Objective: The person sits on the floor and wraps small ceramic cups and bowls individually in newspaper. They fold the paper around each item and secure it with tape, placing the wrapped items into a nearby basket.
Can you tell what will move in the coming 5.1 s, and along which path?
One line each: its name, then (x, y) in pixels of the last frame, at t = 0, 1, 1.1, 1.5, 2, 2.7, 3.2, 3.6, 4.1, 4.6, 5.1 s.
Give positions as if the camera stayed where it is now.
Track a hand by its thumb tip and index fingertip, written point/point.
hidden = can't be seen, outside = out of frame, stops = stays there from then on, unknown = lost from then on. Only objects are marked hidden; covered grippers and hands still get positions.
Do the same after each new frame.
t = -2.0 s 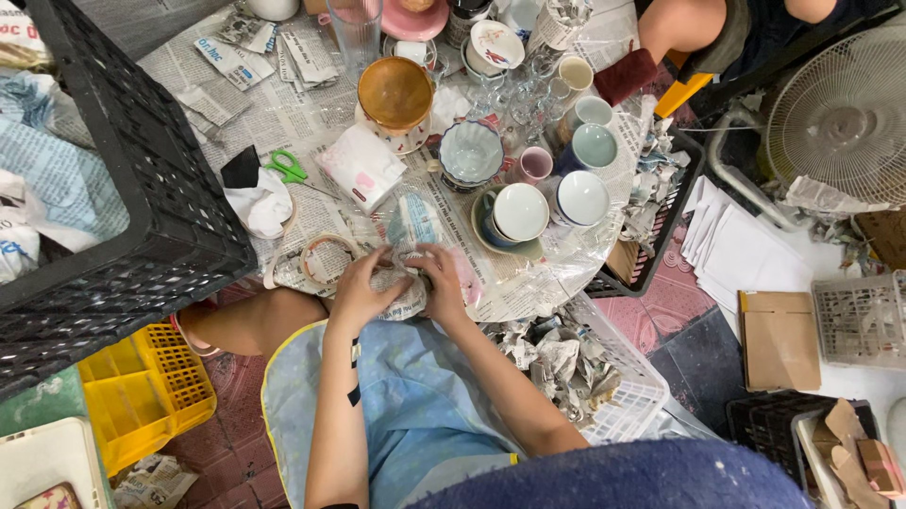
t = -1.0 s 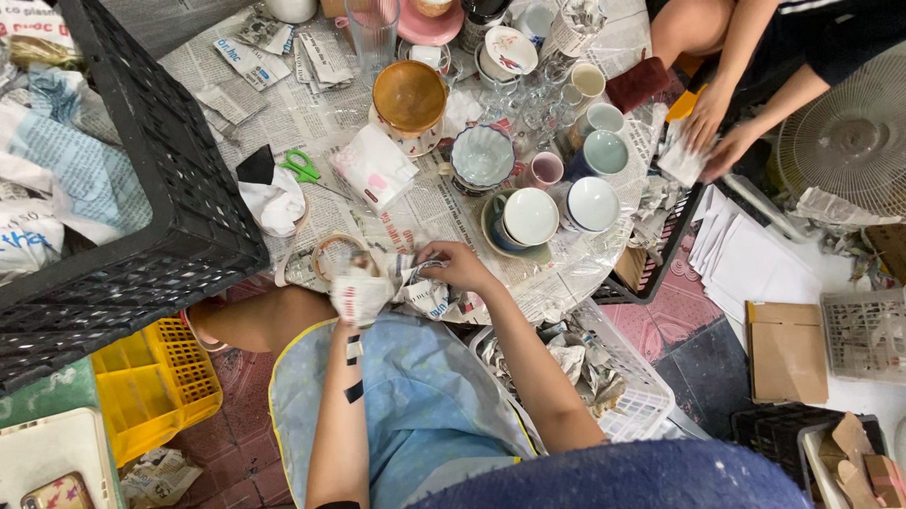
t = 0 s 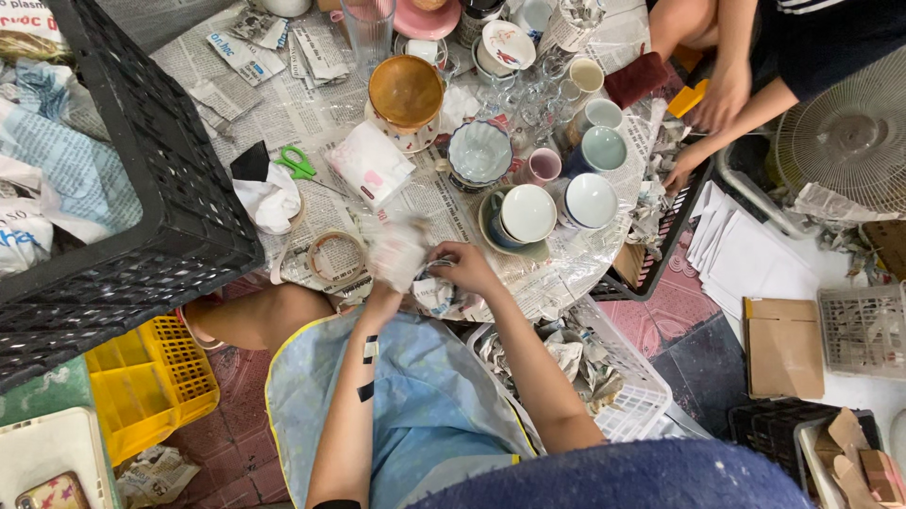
newspaper-wrapped cup: (436, 290) (451, 283) (452, 282) (438, 273) (450, 275) (431, 273) (432, 274) (430, 276) stops
left hand: (410, 273)/(409, 262) (440, 289)/(439, 263) (441, 288)/(440, 263) (437, 286)/(424, 265) (442, 286)/(440, 288) (432, 279)/(414, 251) (431, 279)/(428, 248) (419, 277)/(416, 251) (438, 307)/(406, 265) (440, 298)/(413, 275) (361, 275)/(340, 254)
right hand: (432, 270)/(434, 259) (454, 299)/(455, 271) (456, 286)/(453, 269) (446, 268)/(455, 246) (457, 270)/(457, 254) (441, 282)/(445, 254) (441, 276)/(437, 267) (435, 283)/(430, 270) (433, 273)/(436, 254) (454, 282)/(440, 270) (452, 279)/(444, 254)

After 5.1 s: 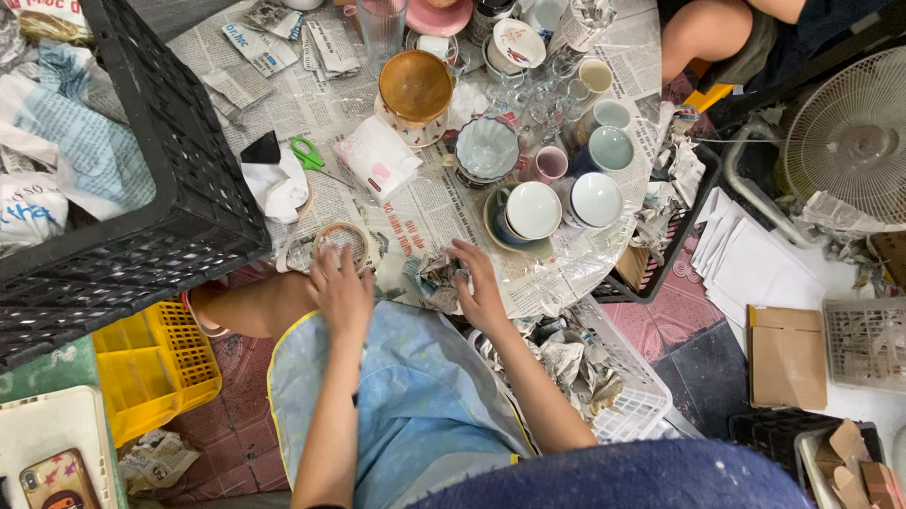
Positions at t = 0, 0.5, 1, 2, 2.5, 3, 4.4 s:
roll of masking tape: (340, 247) (381, 267) (400, 291) (349, 268) (381, 317) (324, 283) (344, 257)
strip of masking tape: hidden hidden hidden (389, 297) (426, 291) (406, 355) (451, 264)
left hand: (367, 271)/(347, 249) (388, 303)/(386, 294) (380, 320)/(379, 305) (365, 289)/(351, 280) (396, 313)/(392, 308) (329, 265)/(331, 263) (417, 279)/(397, 266)
right hand: (457, 278)/(450, 253) (416, 277)/(412, 234) (432, 270)/(424, 260) (415, 316)/(418, 311) (423, 296)/(442, 274) (421, 329)/(420, 328) (472, 249)/(455, 237)

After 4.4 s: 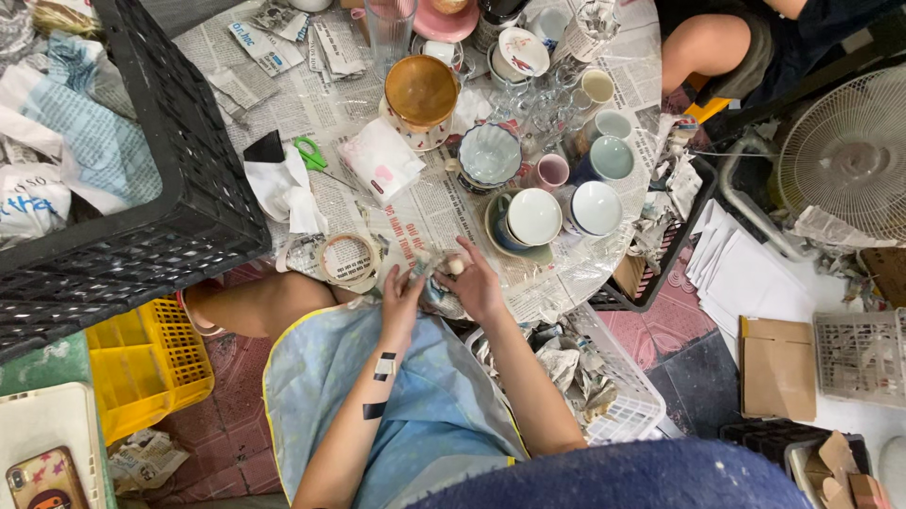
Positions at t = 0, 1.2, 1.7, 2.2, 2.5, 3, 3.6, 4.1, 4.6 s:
newspaper-wrapped cup: (437, 286) (453, 282) (463, 283) (480, 272) (482, 280) (446, 262) (438, 261) stops
strip of masking tape: (454, 264) (478, 277) (487, 278) (500, 273) (515, 295) (468, 278) (454, 274) (465, 277) (459, 266)
left hand: (419, 279)/(398, 266) (447, 276)/(445, 255) (466, 281)/(464, 255) (476, 290)/(464, 265) (476, 294)/(461, 275) (446, 276)/(424, 266) (441, 271)/(417, 274) (436, 263)/(417, 274) (437, 261)/(418, 272)
right hand: (476, 249)/(458, 238) (489, 253)/(469, 249) (493, 252)/(474, 247) (486, 290)/(495, 252) (500, 300)/(524, 279) (482, 275)/(475, 255) (443, 275)/(451, 268) (455, 294)/(464, 264) (437, 276)/(458, 245)

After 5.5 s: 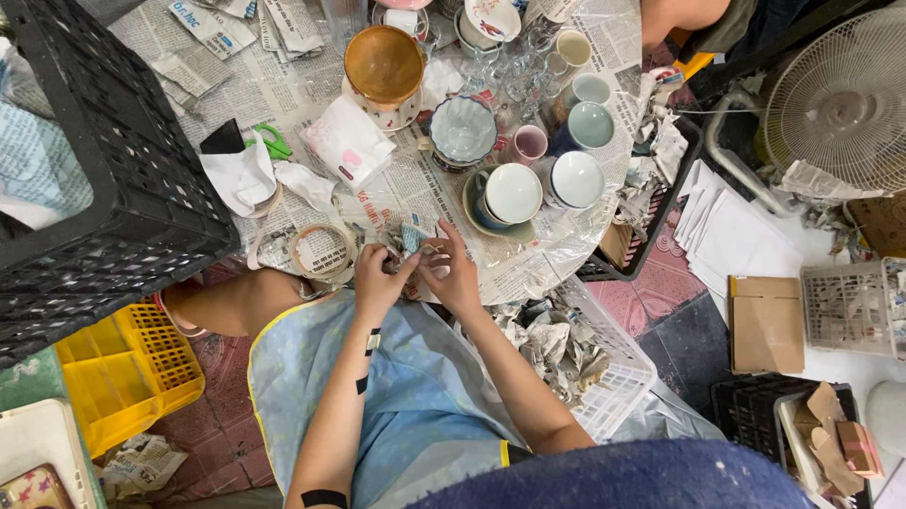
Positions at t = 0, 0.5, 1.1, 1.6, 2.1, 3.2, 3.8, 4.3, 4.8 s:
newspaper-wrapped cup: (406, 247) (411, 244) (406, 248) (386, 247) (391, 262) (372, 252) (376, 253) (384, 251) (391, 254)
left hand: (417, 257)/(393, 260) (418, 261)/(398, 246) (418, 263)/(403, 256) (373, 250)/(370, 247) (366, 256)/(380, 245) (396, 260)/(368, 242) (403, 262)/(367, 241) (409, 264)/(386, 242) (394, 269)/(382, 249)
right hand: (420, 265)/(444, 221) (429, 254)/(427, 247) (427, 258)/(425, 249) (438, 243)/(457, 217) (419, 267)/(458, 226) (419, 280)/(419, 270) (417, 268)/(424, 260) (409, 273)/(420, 252) (400, 281)/(436, 256)

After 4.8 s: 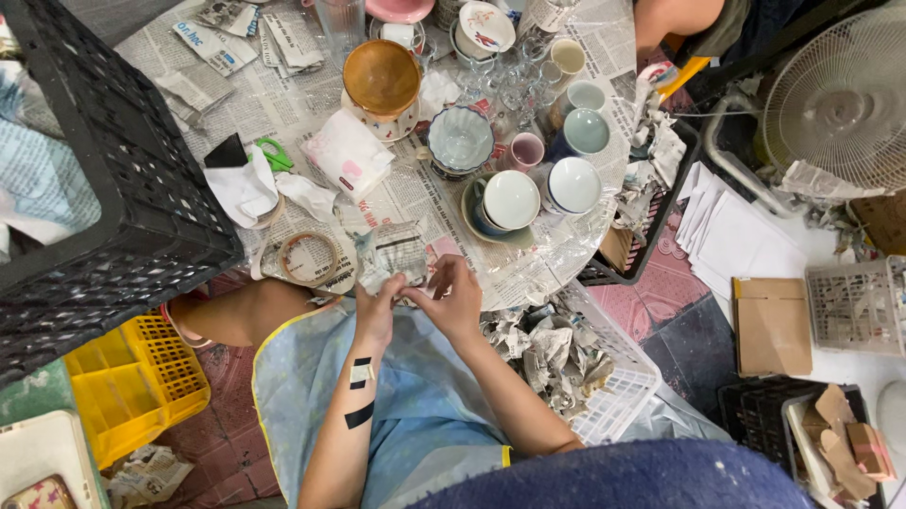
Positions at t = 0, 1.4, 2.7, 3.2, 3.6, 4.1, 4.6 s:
newspaper-wrapped cup: (391, 263) (533, 42) outside outside stops
white and pink tissue pack: (348, 154) (348, 154) (348, 154) (348, 154) (343, 130) (361, 179) (364, 161)
left hand: (396, 277)/(384, 257) (434, 163)/(432, 147) (409, 114)/(403, 89) (326, 203)/(318, 182) (305, 264)/(287, 246) (314, 252)/(285, 226) (208, 269)/(191, 256)
right hand: (401, 289)/(437, 263) (532, 85)/(534, 79) outside (397, 69)/(405, 26) (337, 181)/(324, 140) (355, 224)/(345, 193) (371, 202)/(384, 173)

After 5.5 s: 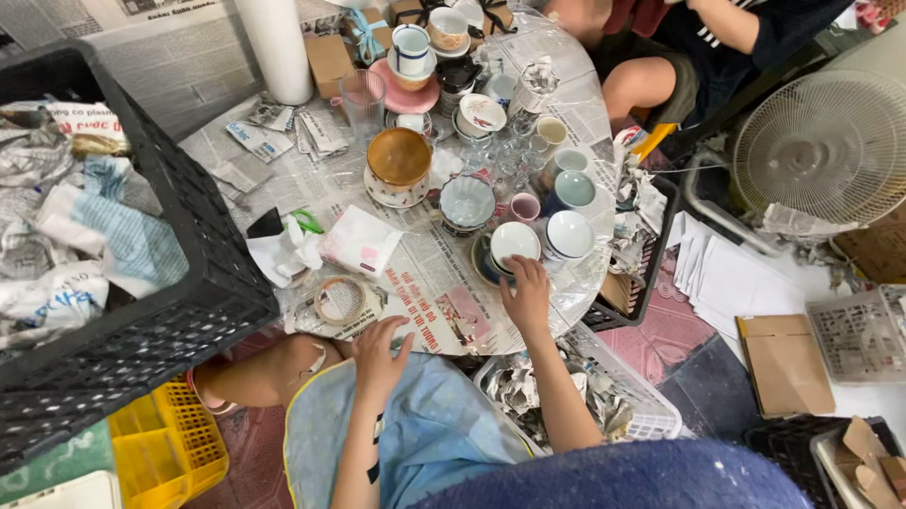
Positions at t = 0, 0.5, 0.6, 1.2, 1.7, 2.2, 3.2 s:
small white ceramic bowl: (515, 246) (517, 252) (518, 253) (402, 300) (379, 294) (309, 330) (309, 330)
crumpled newspaper sheet with blue panel: (120, 233) (120, 233) (120, 233) (120, 233) (120, 233) (98, 215) (276, 241)
left hand: (413, 336)/(405, 320) (398, 334)/(389, 318) (393, 334)/(385, 319) (358, 336)/(350, 326) (14, 335)/outside (84, 266)/(72, 266) (125, 361)/(111, 286)
right hand: (503, 280)/(507, 259) (524, 276)/(524, 269) (525, 280)/(525, 274) (416, 326)/(414, 322) (361, 309)/(359, 296) (198, 286)/(180, 237) (322, 235)/(318, 230)

